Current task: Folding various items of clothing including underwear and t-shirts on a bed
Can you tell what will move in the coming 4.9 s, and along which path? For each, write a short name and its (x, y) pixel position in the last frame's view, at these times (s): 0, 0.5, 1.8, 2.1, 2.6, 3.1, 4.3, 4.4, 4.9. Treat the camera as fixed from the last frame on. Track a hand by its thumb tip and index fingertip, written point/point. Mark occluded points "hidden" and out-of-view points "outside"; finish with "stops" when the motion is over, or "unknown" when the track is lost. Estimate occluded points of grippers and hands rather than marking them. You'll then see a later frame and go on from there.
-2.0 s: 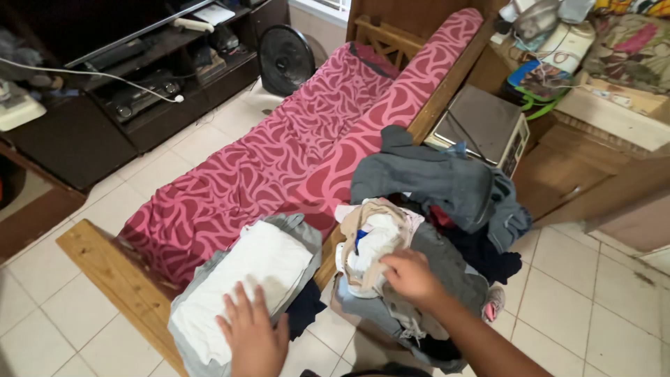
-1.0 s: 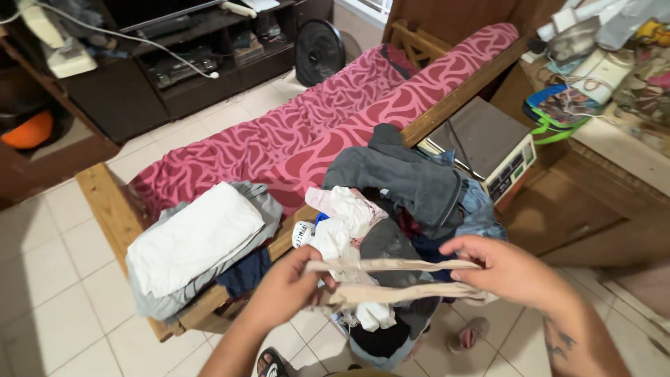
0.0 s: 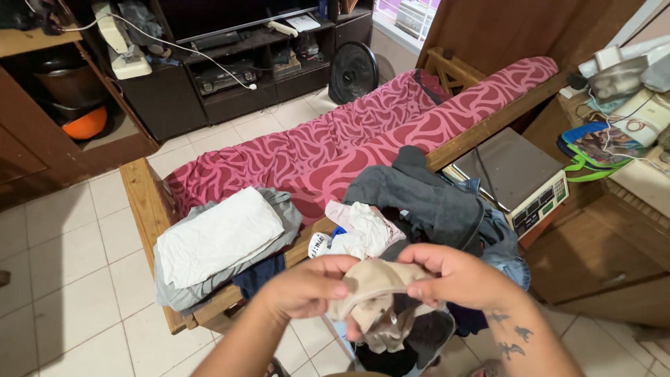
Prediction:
beige underwear: (379, 293) (348, 272) (281, 283) (286, 278) (278, 297) (256, 261) (287, 303) (292, 298) (265, 247)
left hand: (348, 295)/(374, 288) (299, 262)/(302, 243) (187, 313)/(192, 349) (188, 268)/(197, 265) (183, 274)/(192, 298) (217, 320)/(180, 279) (201, 323)/(194, 336) (190, 310)/(182, 326) (152, 252)/(141, 261)
right hand: (408, 290)/(396, 274) (391, 246)/(385, 250) (379, 207)/(371, 212) (355, 265)/(346, 264) (386, 234)/(386, 242) (343, 290)/(356, 281) (371, 252)/(382, 263) (374, 255)/(383, 263) (361, 231)/(375, 228)

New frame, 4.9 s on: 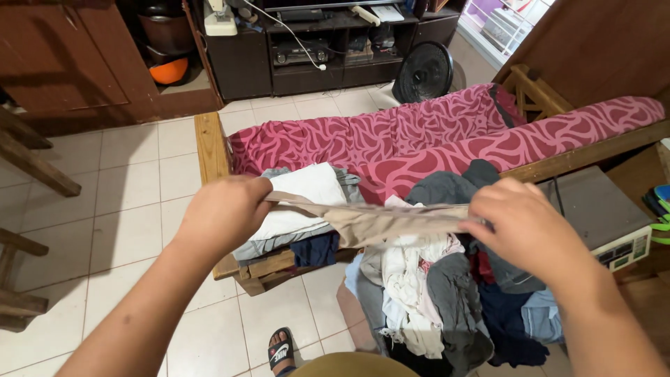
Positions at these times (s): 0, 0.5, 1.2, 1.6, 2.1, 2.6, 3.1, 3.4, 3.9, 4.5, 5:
beige underwear: (366, 223) (353, 258) (354, 238) (347, 231) (346, 233) (324, 209) (309, 175) (326, 185) (299, 189) (325, 190) (325, 190)
white t-shirt with zebra print: (408, 262) (408, 262) (408, 262) (408, 262) (408, 262) (408, 262) (408, 262) (408, 262) (408, 262) (408, 262) (418, 197)
left hand: (266, 200)/(254, 206) (260, 182)/(262, 197) (251, 223)/(246, 225) (244, 229)/(247, 222) (284, 203)/(283, 205) (312, 217)/(328, 215) (311, 214)/(309, 224) (273, 224)/(282, 234) (241, 202)/(245, 213) (231, 199)/(227, 184) (287, 199)/(284, 177)
right hand: (462, 232)/(476, 233) (456, 220)/(460, 213) (452, 217)/(444, 198) (456, 217)/(449, 204) (416, 208)/(418, 189) (331, 226)/(317, 178) (302, 142)/(307, 151) (341, 147)/(348, 155) (326, 162)/(331, 167) (383, 181)/(381, 191) (380, 237)/(407, 225)

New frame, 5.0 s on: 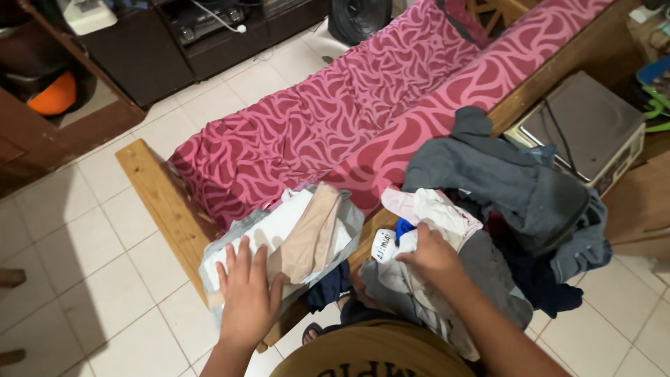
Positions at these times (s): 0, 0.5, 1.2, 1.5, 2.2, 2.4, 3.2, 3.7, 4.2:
white t-shirt with zebra print: (438, 220) (478, 202) (399, 224) (366, 285) outside outside outside outside outside
left hand: (280, 276)/(264, 248) (287, 254)/(272, 222) (335, 243)/(351, 231) (262, 246)/(266, 278) outside outside outside outside outside
right hand: (396, 258)/(419, 231) (513, 173)/(511, 177) (518, 142)/(474, 144) (510, 188)/(442, 207) outside outside outside outside outside

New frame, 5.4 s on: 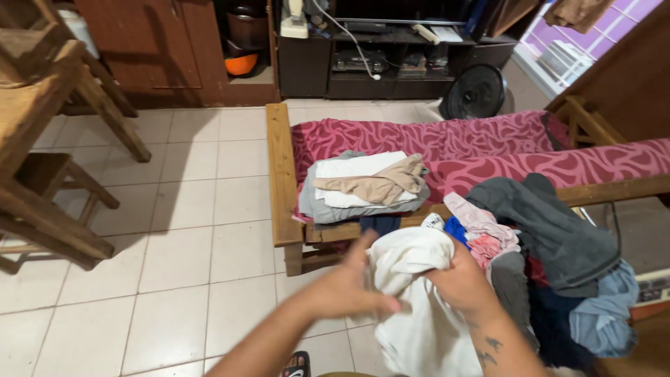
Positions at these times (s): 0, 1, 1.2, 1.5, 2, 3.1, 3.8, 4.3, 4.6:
white t-shirt with zebra print: (419, 298) (407, 269) (438, 274) (469, 281) (395, 249) (371, 291) (399, 279) (394, 290) (388, 288)
left hand: (400, 309)/(366, 231) (376, 215)/(373, 215) (424, 265)/(417, 252) (433, 296)/(422, 296) (361, 199)/(367, 197) (410, 256)/(398, 244) (395, 242)/(419, 247) (400, 259)/(408, 256) (405, 251)/(402, 276)
right hand: (410, 263)/(414, 237) (427, 341)/(418, 307) (445, 286)/(432, 266) (462, 288)/(448, 255) (468, 311)/(472, 301) (391, 289)/(382, 266) (424, 277)/(427, 265) (437, 270)/(427, 275) (412, 283)/(411, 267)

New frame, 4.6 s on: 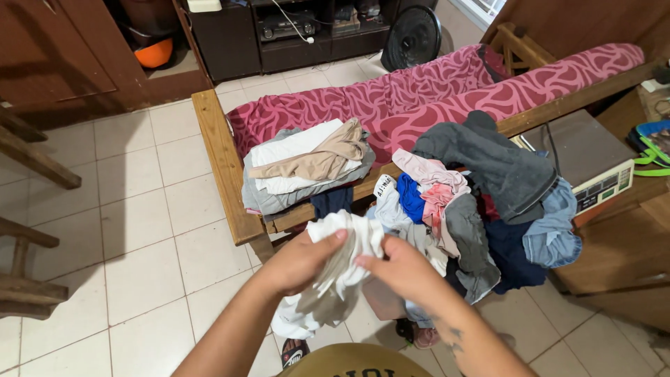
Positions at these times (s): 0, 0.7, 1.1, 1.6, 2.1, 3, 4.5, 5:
white t-shirt with zebra print: (335, 272) (403, 253) (343, 254) (362, 273) (366, 273) (355, 297) (305, 259) (311, 234)
left hand: (342, 231)/(347, 257) (360, 261)/(368, 270) (330, 208)/(383, 223) (363, 271)/(354, 259) (335, 236)/(366, 229) (346, 263)/(386, 278) (279, 221)/(315, 225) (289, 211)/(330, 221)
right hand: (358, 261)/(357, 243) (465, 178)/(458, 175) (395, 267)/(388, 245) (397, 229)/(395, 237) (399, 235)/(400, 247) (371, 304)/(355, 270) (449, 208)/(440, 206) (330, 246)/(328, 222)

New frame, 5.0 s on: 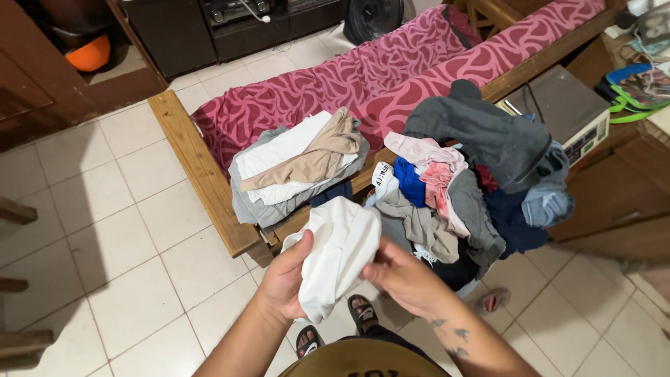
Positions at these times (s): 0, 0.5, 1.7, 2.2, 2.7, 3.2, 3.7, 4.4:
white t-shirt with zebra print: (337, 254) (339, 220) (325, 214) (302, 231) (234, 294) (46, 165) (335, 182) (327, 185)
left hand: (310, 235)/(354, 236) (290, 217)/(311, 201) (217, 307)/(208, 299) (112, 350)/(127, 333) outside outside (265, 271)/(264, 276) (241, 214)/(248, 217)
right hand: (365, 268)/(349, 234) (402, 204)/(416, 207) (378, 93)/(387, 89) (398, 104)/(397, 93) (334, 184)/(328, 189) outside (475, 158)/(462, 154) (395, 159)/(394, 162)

